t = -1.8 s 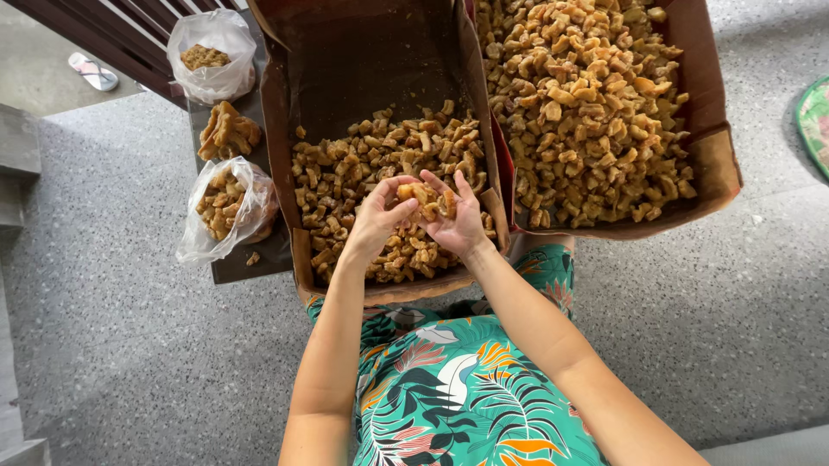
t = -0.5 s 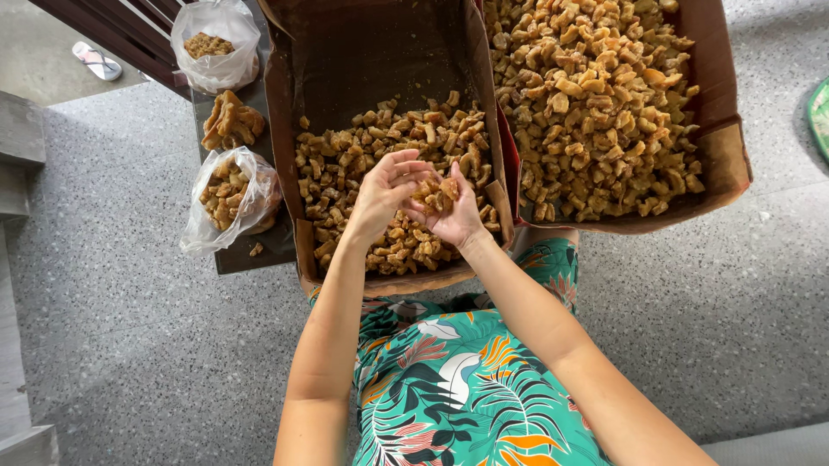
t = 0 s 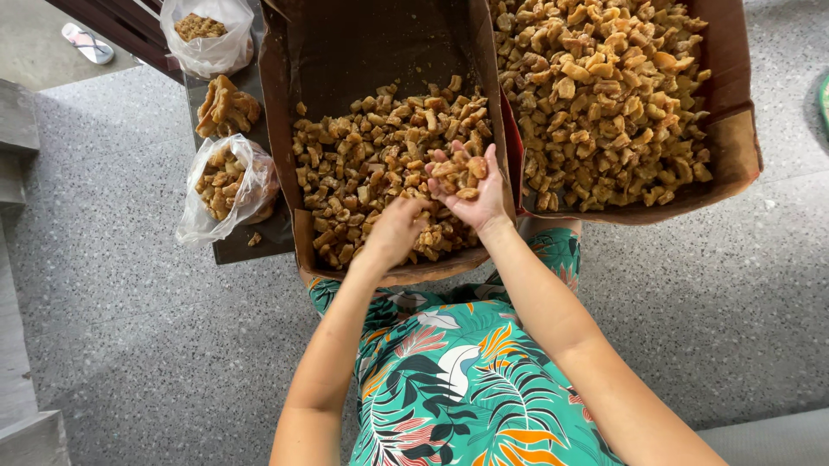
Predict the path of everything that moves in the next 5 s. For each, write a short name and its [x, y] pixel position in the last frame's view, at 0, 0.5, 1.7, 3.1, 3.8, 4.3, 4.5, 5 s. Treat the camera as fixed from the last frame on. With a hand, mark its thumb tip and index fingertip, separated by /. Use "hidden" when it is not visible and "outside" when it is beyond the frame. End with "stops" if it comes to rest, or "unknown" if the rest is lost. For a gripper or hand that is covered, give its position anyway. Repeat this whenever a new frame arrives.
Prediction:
handful of fried pork cracklings: [459, 173] [459, 188] [426, 200] [436, 189] [518, 147] hidden hidden hidden
left hand: [422, 222]/[425, 204] [392, 195]/[408, 189] [412, 194]/[410, 178] [414, 188]/[423, 166] [426, 232]/[412, 187] [418, 221]/[407, 195] [399, 205]/[395, 192] [402, 178]/[410, 165]
right hand: [494, 147]/[458, 144] [471, 162]/[459, 157] [423, 197]/[412, 182] [454, 167]/[430, 158] [537, 119]/[513, 124] [653, 74]/[634, 86] [522, 144]/[521, 143] [446, 156]/[410, 162]

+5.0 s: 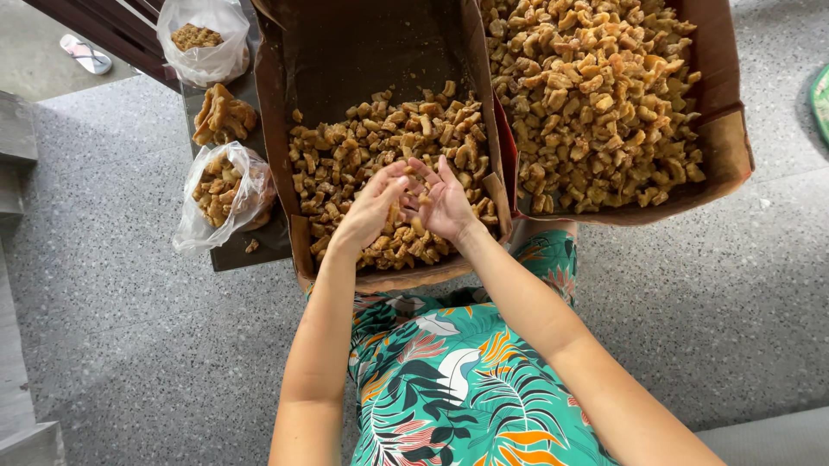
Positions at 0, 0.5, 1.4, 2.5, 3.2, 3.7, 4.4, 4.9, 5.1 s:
handful of fried pork cracklings: [404, 201] [415, 195] [489, 182] [438, 193] [463, 195] [458, 192] [437, 195] [431, 199] [432, 203]
left hand: [402, 178]/[409, 165] [389, 166]/[409, 159] [441, 200]/[439, 163] [413, 192]/[439, 161] [409, 210]/[407, 181] [375, 181]/[383, 170] [385, 176]/[400, 163] [428, 202]/[423, 177] [416, 183]/[412, 182]
right hand: [445, 156]/[409, 162] [441, 160]/[410, 169] [518, 150]/[483, 152] [460, 159]/[429, 158] [485, 167]/[461, 165] [478, 162]/[451, 158] [459, 164]/[427, 162] [445, 161]/[416, 167] [444, 166]/[418, 169]

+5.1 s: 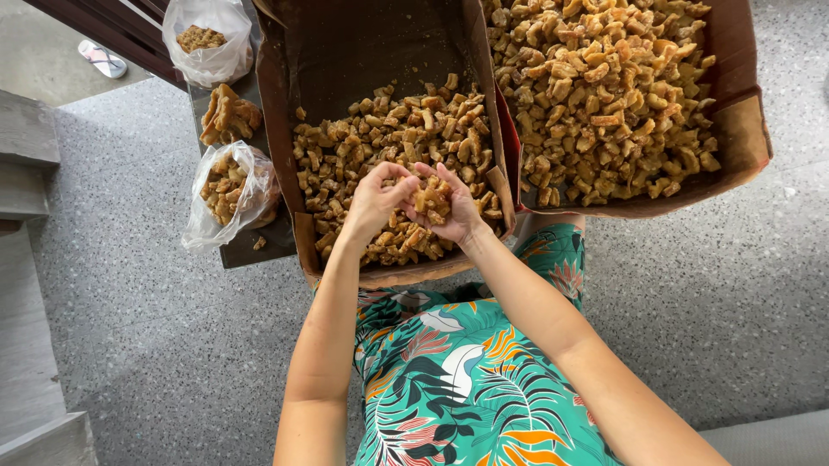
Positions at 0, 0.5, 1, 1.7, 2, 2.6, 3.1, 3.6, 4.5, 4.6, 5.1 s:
handful of fried pork cracklings: [433, 199] [432, 198] [438, 197] [594, 27] hidden hidden hidden hidden hidden hidden hidden
handful of fried pork cracklings: hidden hidden hidden hidden hidden hidden [421, 196] [425, 191] [632, 34] [639, 30] hidden
left hand: [415, 179]/[412, 179] [397, 172]/[410, 164] [421, 188]/[422, 169] [412, 225]/[390, 188] [421, 231]/[401, 195] [417, 228]/[406, 202] [419, 201]/[417, 182] [401, 174]/[405, 156] [413, 167]/[418, 157] [432, 165]/[434, 156] [495, 179]/[484, 166]
right hand: [444, 162]/[418, 166] [446, 163]/[415, 166] [460, 163]/[425, 164] outside/[606, 4] [582, 1]/[560, 12] [528, 148]/[521, 140] [441, 181]/[427, 186] [453, 160]/[421, 164] outside/[655, 6] outside [513, 143]/[502, 132]

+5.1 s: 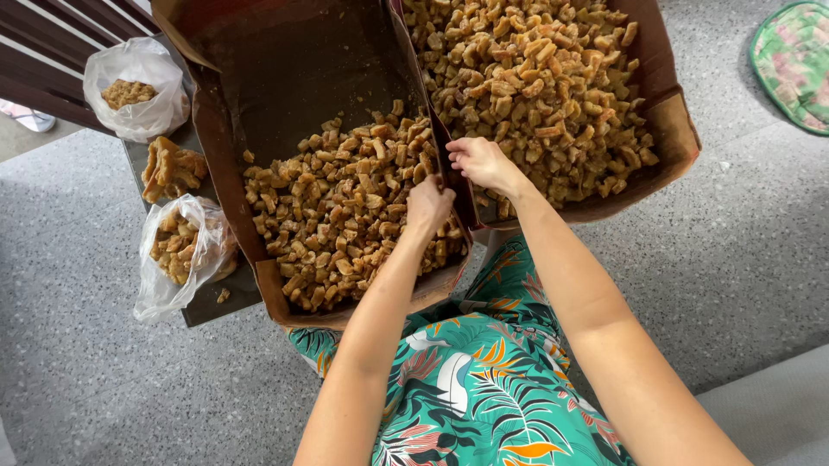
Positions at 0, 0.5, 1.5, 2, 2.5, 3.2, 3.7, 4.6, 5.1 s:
left hand: [449, 192]/[437, 180] [424, 195]/[420, 188] [463, 178]/[448, 159] [376, 214]/[365, 182] [343, 233]/[337, 221] [340, 212]/[346, 208] [369, 214]/[364, 197] [347, 210]/[339, 188] [371, 223]/[370, 215]
right hand: [460, 157]/[449, 146] [442, 183]/[443, 176] [449, 140]/[454, 110] [410, 215]/[407, 188] [405, 264]/[382, 241] [407, 183]/[364, 191] [390, 197]/[362, 207] [404, 186]/[370, 193] [400, 188]/[366, 195]

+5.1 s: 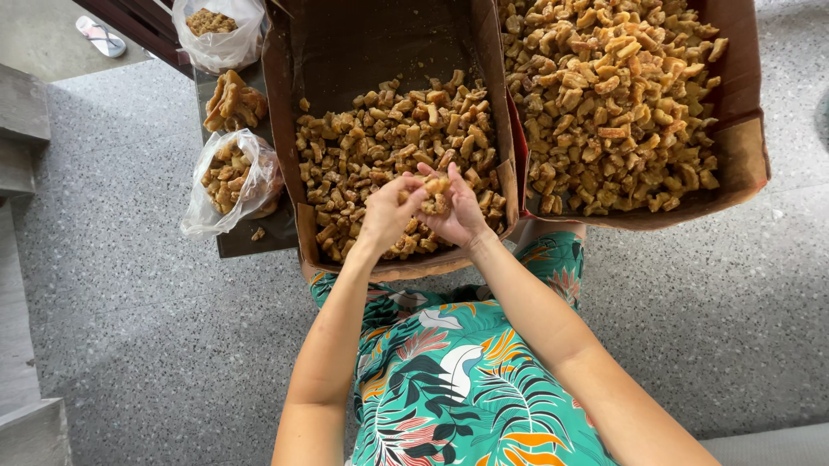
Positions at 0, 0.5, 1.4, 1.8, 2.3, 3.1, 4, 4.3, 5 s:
handful of fried pork cracklings: [435, 195] [440, 200] [460, 195] [453, 198] [442, 202] [451, 192] [431, 194] [435, 195] [448, 197]
left hand: [423, 191]/[422, 183] [411, 173]/[435, 176] [385, 213]/[386, 196] [390, 188]/[398, 184] [397, 191]/[401, 182] [295, 168]/[297, 162] [405, 181]/[412, 169] [419, 179]/[428, 163] [398, 176]/[396, 160]
right hand: [457, 163]/[421, 164] [472, 160]/[425, 161] [479, 164]/[459, 161] [473, 168]/[447, 167] [455, 169]/[434, 174] [473, 154]/[446, 163] [459, 159]/[426, 161] [454, 156]/[421, 160] [463, 165]/[439, 163]

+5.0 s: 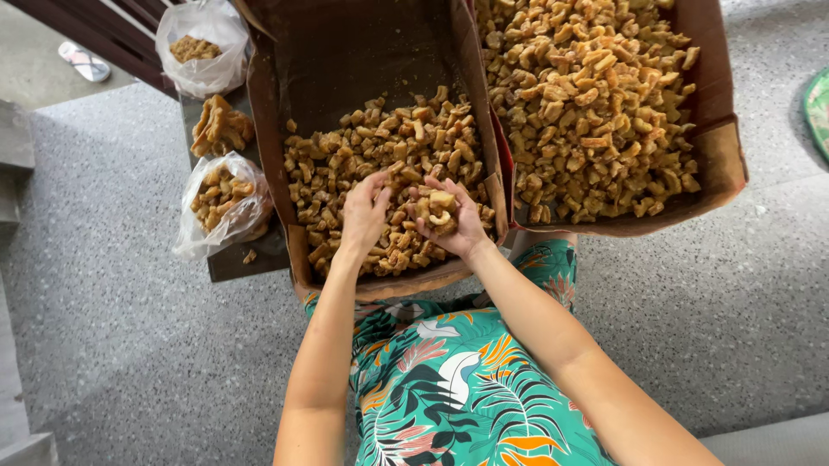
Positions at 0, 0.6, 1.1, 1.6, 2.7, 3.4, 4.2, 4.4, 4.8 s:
handful of fried pork cracklings: hidden hidden hidden [432, 197] [471, 191] [451, 196] [437, 202] stops
left hand: [388, 192]/[385, 175] [415, 266]/[406, 224] [399, 193]/[404, 188] [401, 196]/[404, 163] [426, 240]/[434, 218] [420, 228]/[405, 196] [408, 185]/[410, 160] [407, 177]/[401, 160] [391, 171]/[396, 167]
right hand: [451, 179]/[428, 178] [615, 9]/[575, 16] [455, 165]/[438, 169] [451, 173]/[424, 165] [490, 163]/[471, 165] [474, 169]/[448, 166] [457, 169]/[428, 167] [455, 174]/[425, 169] [457, 173]/[421, 170]

